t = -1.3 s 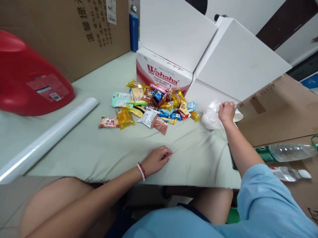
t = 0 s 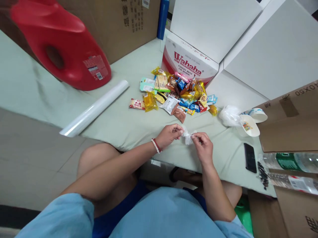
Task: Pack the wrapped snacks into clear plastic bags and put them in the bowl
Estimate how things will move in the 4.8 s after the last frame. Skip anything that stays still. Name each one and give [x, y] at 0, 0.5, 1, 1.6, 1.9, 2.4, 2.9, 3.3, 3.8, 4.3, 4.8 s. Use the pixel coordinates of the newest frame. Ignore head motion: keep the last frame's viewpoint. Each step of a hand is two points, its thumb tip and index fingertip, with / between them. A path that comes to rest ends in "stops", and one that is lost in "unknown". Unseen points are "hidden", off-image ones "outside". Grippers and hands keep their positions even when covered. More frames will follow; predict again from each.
clear plastic bag: [187, 136] [195, 136] [190, 137] [189, 137] [191, 133] [182, 136] [180, 140] [186, 138] [184, 138] [192, 135] [192, 139]
left hand: [187, 132]/[183, 132] [182, 134]/[179, 133] [185, 134]/[180, 135] [184, 131]/[180, 122] [180, 123]/[176, 124] [173, 112]/[166, 116] [177, 115]/[169, 114] [175, 129]/[171, 129] [178, 119]/[172, 128] [178, 124]/[175, 136] [181, 126]/[176, 143]
right hand: [192, 136]/[192, 136] [209, 135]/[212, 132] [210, 132]/[205, 129] [197, 137]/[198, 137] [203, 138]/[206, 140] [210, 143]/[208, 142] [191, 141]/[189, 141] [201, 142]/[200, 143] [199, 144]/[199, 138] [228, 140]/[227, 140] [219, 139]/[221, 135]

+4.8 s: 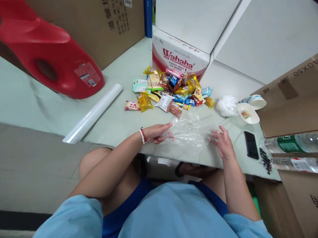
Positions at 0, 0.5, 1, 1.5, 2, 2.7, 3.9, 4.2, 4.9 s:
clear plastic bag: [189, 134] [183, 133] [188, 138] [188, 144] [183, 146] [183, 142] stops
thin yellow candy stick: [184, 106] [184, 106] [184, 106] [184, 106] [184, 106] [184, 106] [189, 131] [198, 114] [200, 110]
yellow wrapped snack packet: [181, 91] [181, 91] [181, 91] [181, 91] [181, 91] [181, 91] [181, 91] [181, 91] [194, 100]
left hand: [176, 121]/[173, 139] [161, 134]/[160, 124] [166, 137]/[179, 137] [169, 134]/[171, 132] [173, 129]/[176, 127] [176, 134]/[177, 128] [173, 134]/[175, 125] stops
right hand: [216, 131]/[218, 126] [207, 131]/[208, 128] [200, 132]/[201, 134] [212, 135]/[210, 133] [180, 163]/[173, 151] [195, 142]/[193, 135] [195, 137]/[193, 133] [203, 120]/[203, 119] [204, 101]/[203, 100]

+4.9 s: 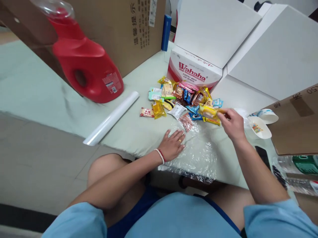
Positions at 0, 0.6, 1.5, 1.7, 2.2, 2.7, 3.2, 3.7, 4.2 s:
clear plastic bag: [194, 153] [191, 153] [189, 152] [190, 153] [189, 151] [191, 154] [188, 146] [186, 146] [189, 145]
thin yellow candy stick: [212, 121] [212, 121] [212, 121] [212, 121] [212, 121] [212, 121] [190, 140] stops
yellow wrapped snack packet: [208, 111] [192, 149] [189, 146] [190, 148] [184, 148] [188, 151] [188, 147] [187, 147] [183, 143]
left hand: [184, 145]/[186, 137] [179, 142]/[183, 135] [177, 144]/[184, 140] [177, 143]/[185, 139] [175, 143]/[183, 138] [162, 158]/[176, 153] [175, 143]/[172, 147] [172, 138]/[168, 141] [175, 140]/[178, 137]
right hand: [218, 113]/[216, 112] [214, 137]/[207, 132] [187, 153]/[189, 138] [191, 156]/[189, 140] [184, 154]/[182, 140] [199, 180]/[195, 172] [201, 144]/[201, 147] [202, 148]/[199, 145] [186, 150]/[180, 146]

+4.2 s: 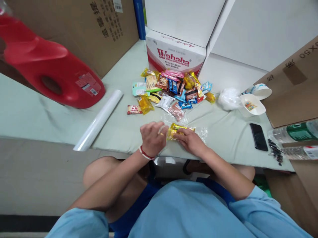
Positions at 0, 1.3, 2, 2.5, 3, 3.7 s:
clear plastic bag: [180, 134] [185, 133] [173, 133] [170, 133] [174, 134] [185, 133]
yellow wrapped snack packet: [175, 134] [182, 136] [175, 134] [174, 133] [175, 134] [184, 136]
left hand: [165, 131]/[168, 128] [178, 136]/[179, 136] [169, 134]/[171, 136] [167, 128]/[167, 124] [171, 133]/[168, 133] [182, 138]/[182, 139]
right hand: [178, 139]/[172, 137] [182, 118]/[183, 120] [181, 139]/[173, 136] [179, 139]/[172, 136] [179, 143]/[172, 140] [198, 135]/[198, 135]

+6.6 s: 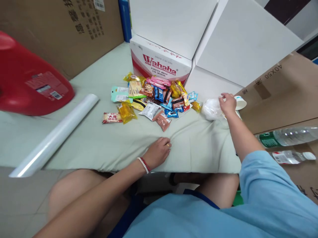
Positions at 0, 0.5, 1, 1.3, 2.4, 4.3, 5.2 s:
clear plastic bag: hidden [223, 104] [173, 141] [175, 141] [178, 138] [164, 146] [161, 143]
left hand: [169, 149]/[171, 150] [170, 145]/[172, 144] [168, 140]/[166, 140] [167, 138]/[164, 139] [161, 129]/[156, 133] [173, 154]/[170, 148] [174, 153]/[170, 146]
right hand: [220, 99]/[220, 97] [222, 100]/[224, 102] [178, 145]/[181, 145] [192, 140]/[187, 139] [195, 142]/[197, 141] unknown

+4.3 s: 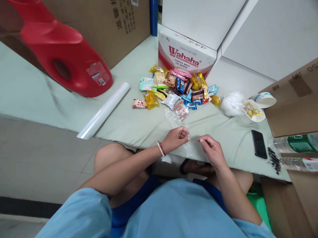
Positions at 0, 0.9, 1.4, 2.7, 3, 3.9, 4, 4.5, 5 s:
clear plastic bag: [183, 132] [181, 129] [180, 130] [183, 136] [188, 137] [195, 134] [196, 133] [191, 139] [186, 138]
left hand: [191, 140]/[189, 135] [192, 140]/[188, 134] [191, 141]/[192, 136] [160, 124]/[158, 117] [179, 136]/[183, 134] [178, 136]/[180, 125] [179, 136]/[180, 126] [174, 123]/[174, 123] [171, 120]/[174, 117]

